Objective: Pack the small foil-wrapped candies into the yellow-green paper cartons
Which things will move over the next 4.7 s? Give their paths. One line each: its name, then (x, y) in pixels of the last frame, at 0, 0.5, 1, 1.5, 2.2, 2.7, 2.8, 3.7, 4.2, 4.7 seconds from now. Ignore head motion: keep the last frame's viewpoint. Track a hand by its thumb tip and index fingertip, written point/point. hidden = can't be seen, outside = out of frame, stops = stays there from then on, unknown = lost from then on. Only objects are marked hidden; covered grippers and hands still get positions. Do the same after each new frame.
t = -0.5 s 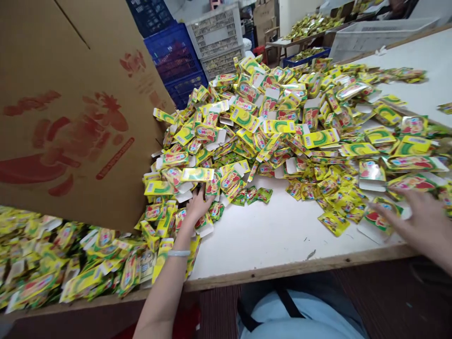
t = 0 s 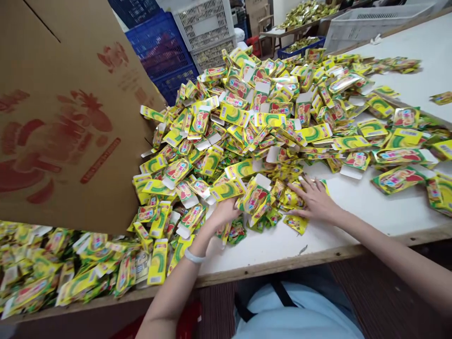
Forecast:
yellow-green paper carton: hidden hidden (220, 228) (220, 228) (220, 228) (220, 228) (222, 223) (263, 249) (272, 260) hidden
yellow-green paper carton: hidden (239, 214) (238, 234) (238, 234) (238, 234) (238, 234) (239, 233) (260, 241) stops
bunch of foil-wrapped candies: hidden hidden hidden (272, 226) (275, 229) (297, 231) (298, 230) (274, 241) hidden hidden
left hand: (245, 207)/(244, 198) (240, 217)/(248, 213) (278, 225)/(270, 212) (277, 233)/(270, 220) (277, 234)/(278, 229) (254, 239)/(245, 226) (247, 232)/(231, 223) (285, 261)/(276, 225) (299, 278)/(290, 233) (270, 220)/(262, 211)
right hand: (293, 209)/(293, 183) (278, 225)/(273, 214) (299, 224)/(305, 218) (313, 215)/(312, 221) (288, 235)/(287, 233) (291, 238)/(289, 235) (295, 236)/(295, 232) (282, 243)/(271, 249) (286, 271)/(272, 275) (325, 203)/(323, 186)

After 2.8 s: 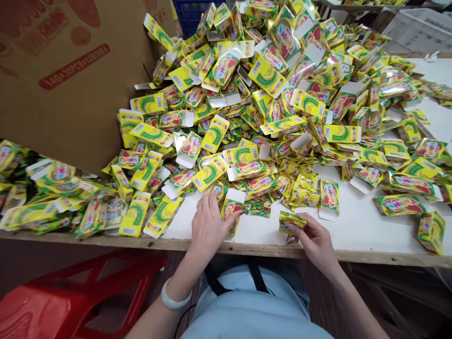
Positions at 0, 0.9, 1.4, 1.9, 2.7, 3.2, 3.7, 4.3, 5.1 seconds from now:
yellow-green paper carton: (215, 194) (259, 233) (269, 246) hidden hidden hidden hidden hidden hidden
yellow-green paper carton: (232, 209) (266, 225) (266, 225) (266, 225) (266, 225) (266, 225) (254, 219) (257, 235) (276, 253)
bunch of foil-wrapped candies: (292, 222) (273, 228) hidden hidden hidden hidden hidden hidden hidden
bunch of foil-wrapped candies: hidden hidden hidden hidden (270, 205) (276, 211) (276, 229) (285, 217) hidden
left hand: (239, 210)/(224, 197) (275, 249)/(274, 212) (285, 267)/(286, 223) (265, 205)/(259, 194) (267, 200)/(274, 200) (251, 208)/(253, 198) (232, 219)/(224, 208) (282, 240)/(276, 232) (288, 277)/(290, 238)
right hand: (288, 227)/(287, 223) (281, 232)/(266, 234) (278, 259)/(264, 260) (330, 205)/(333, 188) (278, 228)/(268, 232) (278, 219)/(276, 213) (285, 235)/(275, 231) (294, 225)/(287, 215) (284, 271)/(276, 265)

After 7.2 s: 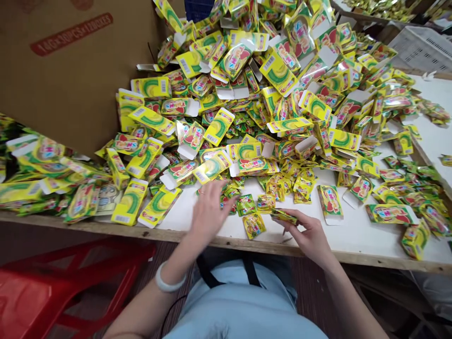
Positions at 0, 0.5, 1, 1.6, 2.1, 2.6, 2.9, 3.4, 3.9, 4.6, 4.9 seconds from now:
yellow-green paper carton: (209, 191) (226, 198) (252, 209) (268, 235) (281, 251) hidden hidden hidden hidden hidden hidden
yellow-green paper carton: (330, 202) (330, 202) (330, 202) (330, 202) (330, 202) (330, 202) (330, 202) (330, 202) (317, 205) (300, 209) (285, 222)
bunch of foil-wrapped candies: (284, 218) (277, 219) (315, 215) (282, 233) hidden hidden hidden hidden hidden hidden hidden
bunch of foil-wrapped candies: hidden hidden hidden hidden hidden hidden (268, 206) (282, 220) (311, 231) (359, 218) (311, 220)
left hand: (237, 201)/(234, 187) (242, 221)/(260, 219) (272, 218)/(269, 214) (282, 248)/(284, 228) (293, 274)/(294, 237) (233, 197)/(238, 189) (242, 191)/(237, 196) (284, 221)/(282, 218) unknown
right hand: (280, 222)/(275, 214) (280, 222)/(269, 225) (303, 222)/(303, 225) (287, 234)/(273, 232) (296, 267)/(281, 266) (277, 205)/(274, 192) (277, 202)/(284, 204) (287, 223)/(286, 207) (327, 246)/(310, 230) (355, 219)/(350, 215) (310, 224)/(305, 216)

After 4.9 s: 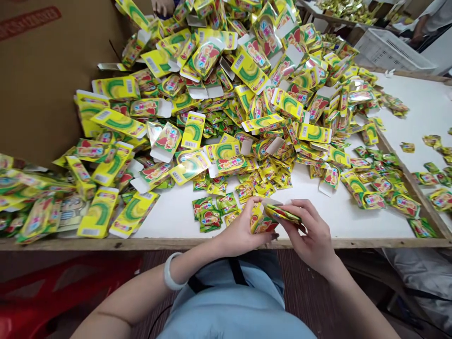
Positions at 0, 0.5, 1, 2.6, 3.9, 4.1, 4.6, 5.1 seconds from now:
yellow-green paper carton: (262, 218) (263, 228) (264, 240) hidden hidden hidden hidden hidden
yellow-green paper carton: (228, 166) (228, 166) (228, 166) (228, 166) (228, 166) (228, 166) (233, 166) (237, 189)
bunch of foil-wrapped candies: (284, 214) (279, 226) (278, 230) hidden hidden hidden hidden hidden
bunch of foil-wrapped candies: hidden hidden hidden hidden (249, 195) (248, 195) (280, 196) (251, 216)
left hand: (280, 240)/(271, 208) (275, 245)/(270, 212) (273, 262)/(271, 222) (228, 204)/(224, 194) (244, 192)/(243, 180) (243, 194)/(243, 181) (224, 173)/(232, 164) (243, 193)/(250, 185)
right hand: (283, 217)/(277, 210) (282, 231)/(268, 227) (281, 237)/(272, 235) unknown

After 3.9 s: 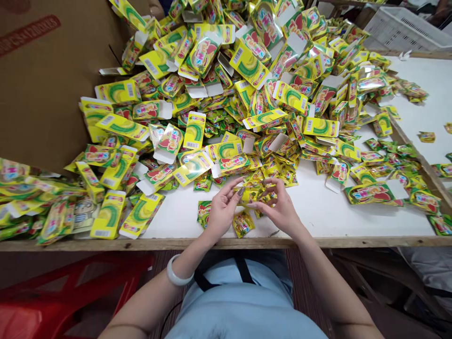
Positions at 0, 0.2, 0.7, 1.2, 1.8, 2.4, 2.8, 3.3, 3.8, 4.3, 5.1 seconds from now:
yellow-green paper carton: (231, 165) (231, 165) (235, 164) (239, 189) (251, 222) (266, 237) hidden hidden hidden hidden hidden
yellow-green paper carton: hidden hidden hidden (241, 166) (241, 166) (241, 166) (241, 166) (241, 166) (241, 166) (248, 166) (246, 218)
bunch of foil-wrapped candies: (252, 194) (251, 194) (284, 195) (255, 216) (263, 216) hidden hidden hidden hidden hidden hidden
bunch of foil-wrapped candies: hidden hidden hidden hidden hidden hidden hidden (247, 198) (242, 215) (286, 200) (258, 211)
left hand: (247, 192)/(246, 179) (246, 193)/(246, 180) (227, 172)/(234, 163) (245, 193)/(253, 185) (269, 231)/(270, 218) (283, 258)/(282, 227) (219, 225)/(215, 212) (212, 208)/(212, 202) (241, 225)/(242, 201) (249, 175)/(246, 163) (267, 231)/(266, 213)
right hand: (253, 201)/(258, 188) (249, 203)/(253, 200) (284, 203)/(281, 196) (263, 217)/(259, 208) (272, 219)/(261, 223) (278, 246)/(266, 252) unknown

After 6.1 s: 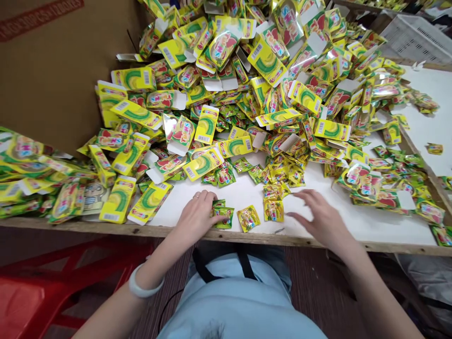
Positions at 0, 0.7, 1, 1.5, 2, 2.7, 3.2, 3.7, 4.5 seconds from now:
yellow-green paper carton: (203, 163) (203, 163) (203, 163) (204, 164) (219, 181) (248, 217) (264, 239) hidden hidden
bunch of foil-wrapped candies: (273, 210) (255, 212) (242, 215) (274, 200) (296, 186) (259, 211) hidden hidden hidden
bunch of foil-wrapped candies: hidden hidden hidden hidden hidden hidden (277, 197) (277, 197) (261, 196)
left hand: (224, 211)/(215, 203) (225, 208)/(226, 200) (231, 206)/(239, 205) (215, 181)/(212, 164) unknown
right hand: (299, 211)/(299, 197) (257, 217)/(257, 217) (243, 216)/(248, 221) (271, 210)/(264, 208) (295, 193)/(298, 188) (266, 211)/(258, 216) (275, 250)/(261, 257) unknown

